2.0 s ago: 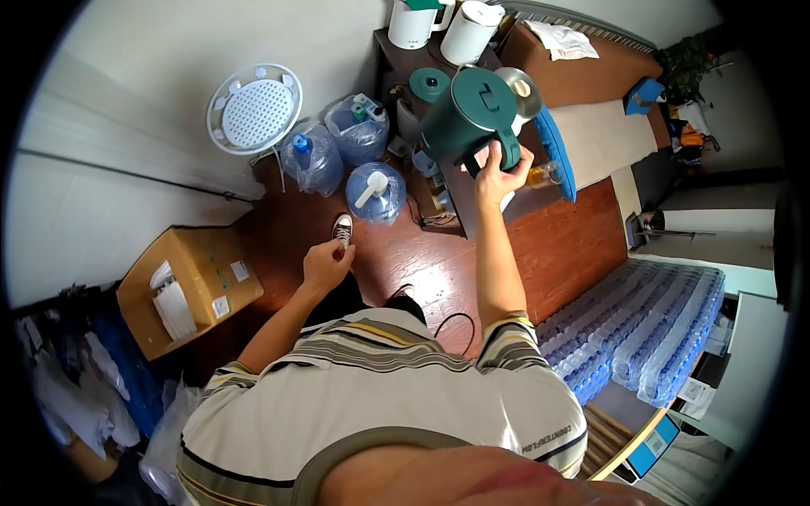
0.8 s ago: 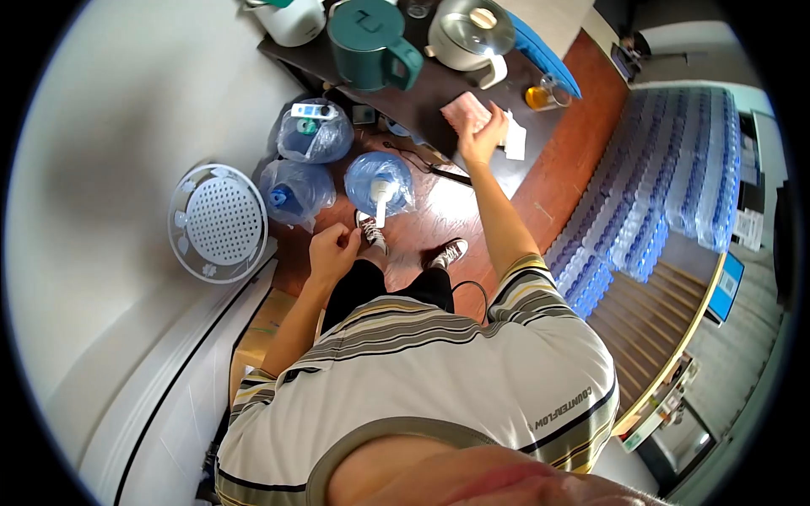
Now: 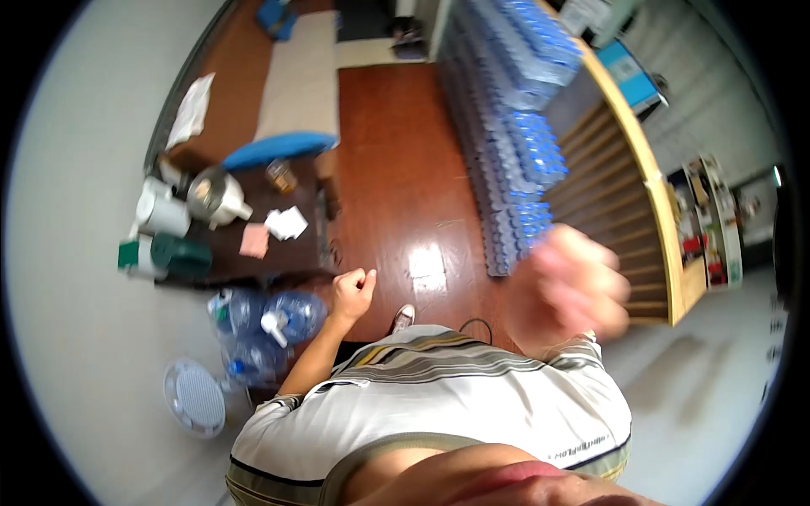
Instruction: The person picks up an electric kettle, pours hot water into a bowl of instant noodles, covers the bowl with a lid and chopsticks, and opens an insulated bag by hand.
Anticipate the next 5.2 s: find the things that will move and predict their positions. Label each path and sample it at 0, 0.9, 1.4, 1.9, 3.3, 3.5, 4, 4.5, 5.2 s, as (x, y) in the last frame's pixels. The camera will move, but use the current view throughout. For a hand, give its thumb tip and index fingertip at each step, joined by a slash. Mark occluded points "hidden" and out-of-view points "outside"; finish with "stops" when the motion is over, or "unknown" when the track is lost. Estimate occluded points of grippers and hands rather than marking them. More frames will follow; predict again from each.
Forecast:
left hand: (375, 272)/(362, 288) (593, 223)/(579, 221) (663, 258)/(654, 256) (686, 280)/(682, 280) (681, 271)/(677, 273) (684, 271)/(680, 273) (699, 260)/(696, 261) (701, 264)/(698, 265) (681, 242)/(676, 248)
right hand: (540, 321)/(544, 325) (766, 326)/(767, 342) (727, 301)/(714, 309) (702, 275)/(698, 287) (699, 254)/(699, 258) (700, 256)/(700, 260) (713, 246)/(713, 251) (690, 221)/(689, 219) (662, 197)/(662, 197)

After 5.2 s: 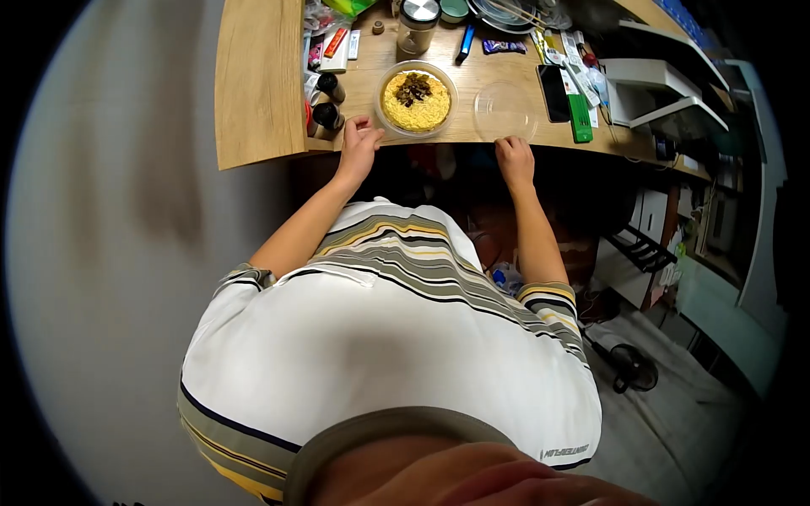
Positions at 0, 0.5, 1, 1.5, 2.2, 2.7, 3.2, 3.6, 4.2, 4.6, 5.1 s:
clear plastic bowl of instant noodles: (415, 101) (417, 100) (433, 98) stops
clear round plastic lid: (505, 115) (492, 81) (441, 92) stops
chopsticks in white and green wrapper: outside outside outside outside outside outside outside (447, 68) (432, 83) (434, 86) (446, 90)
left hand: (382, 129)/(369, 120) (387, 112)/(389, 95) (399, 94)/(403, 87) (408, 94)/(399, 81) (437, 90)/(427, 58) (464, 113)/(455, 74) (464, 114)/(457, 76) (450, 117)/(450, 90) (448, 115)/(444, 80) (448, 115)/(444, 80) (453, 115)/(450, 73)
right hand: (500, 144)/(500, 141) (515, 113)/(523, 111) (472, 102)/(479, 98) (473, 89)/(469, 74) (431, 110)/(444, 67) outside outside (500, 86)/(495, 78) (457, 122)/(469, 86) (457, 122)/(470, 89) (490, 123)/(495, 108)

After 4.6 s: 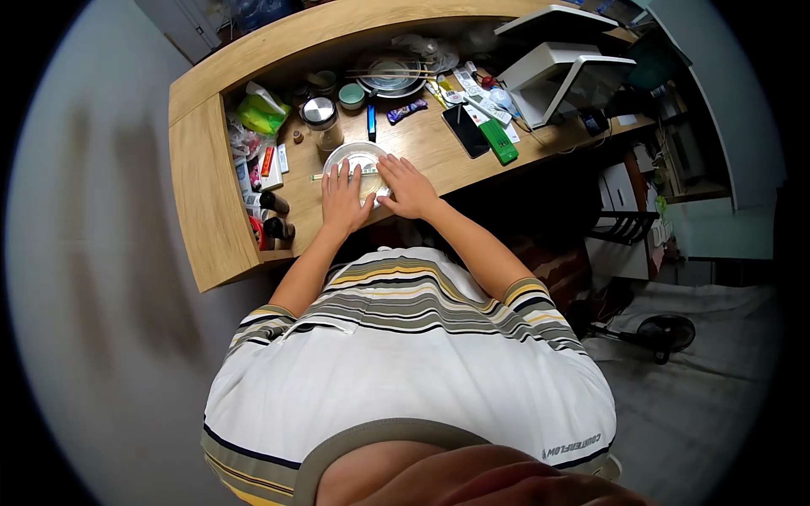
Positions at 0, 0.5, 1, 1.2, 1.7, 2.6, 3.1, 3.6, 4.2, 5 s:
left hand: (372, 194)/(357, 165) (373, 193)/(356, 159) (481, 229)/(480, 190) (502, 234)/(500, 206) (523, 216)/(540, 193) (489, 176)/(490, 190) (531, 219)/(534, 222) (641, 238)/(642, 219) (688, 265)/(682, 250) (651, 232)/(647, 226)
right hand: (380, 198)/(381, 164) (403, 187)/(404, 172) (488, 183)/(436, 188) (504, 192)/(473, 208) (518, 195)/(519, 208) (730, 383)/(730, 382) (684, 444)/(670, 457) (698, 301)/(692, 272) (686, 267)/(682, 267) (666, 222)/(659, 230)

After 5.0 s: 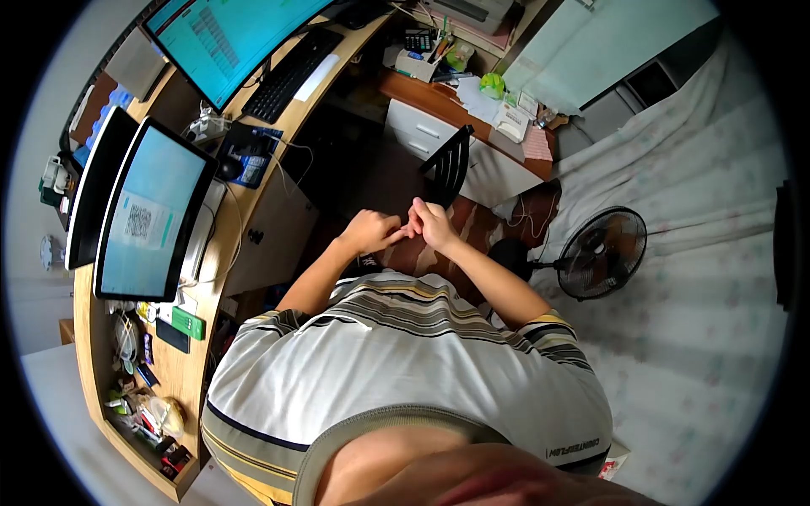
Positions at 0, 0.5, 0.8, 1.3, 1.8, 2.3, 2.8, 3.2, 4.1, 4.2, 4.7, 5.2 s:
left hand: (403, 234)/(393, 229) (408, 218)/(404, 207) (422, 215)/(409, 211) (424, 221)/(416, 221) (423, 207)/(414, 217) (420, 207)/(412, 217) (411, 204)/(416, 216) unknown
right hand: (416, 197)/(412, 221) (457, 193)/(450, 170) (471, 179)/(455, 161) (463, 152)/(454, 138) (463, 154)/(454, 135) (460, 152)/(453, 136) (462, 149)/(456, 135) (461, 149)/(456, 137) (459, 150)/(454, 139) (458, 150)/(453, 139) (454, 150)/(450, 138) (460, 150)/(458, 139)

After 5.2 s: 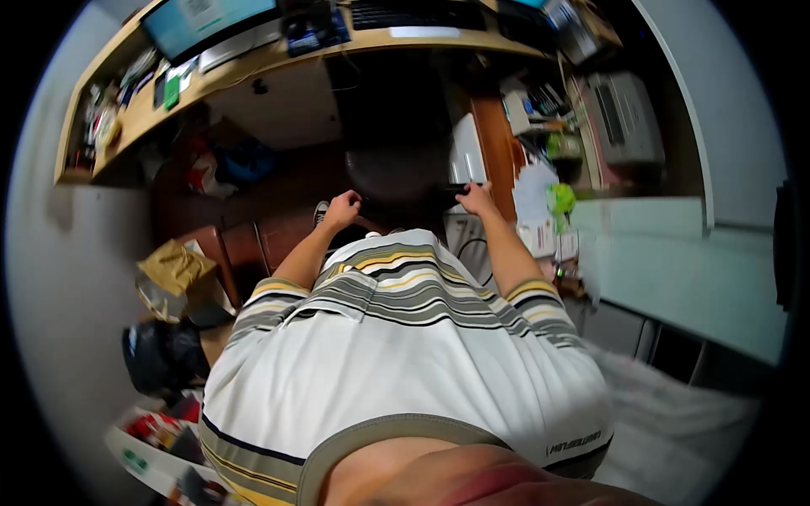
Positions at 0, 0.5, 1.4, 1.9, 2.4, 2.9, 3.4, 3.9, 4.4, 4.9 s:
tan insulated bag with foil lining: (177, 278) (177, 278) (177, 278) (177, 278) (178, 280) (141, 243) (199, 161) (338, 131) (402, 145) (398, 139)
left hand: (360, 203)/(360, 200) (362, 204)/(361, 201) (226, 229)/(230, 238) (217, 278)/(221, 280) (181, 292)/(180, 293) (129, 271)/(128, 265) (159, 223)/(158, 218) (202, 183)/(208, 172) (187, 188)/(186, 184) (183, 200)/(183, 200)
right hand: (456, 197)/(467, 190) (456, 199)/(466, 189) (330, 110)/(329, 112) (180, 145)/(179, 144) (153, 147)/(154, 148) (136, 208)/(117, 200) (200, 178)/(202, 179) (342, 160)/(336, 153) (392, 167)/(393, 166) (377, 150)/(395, 142)

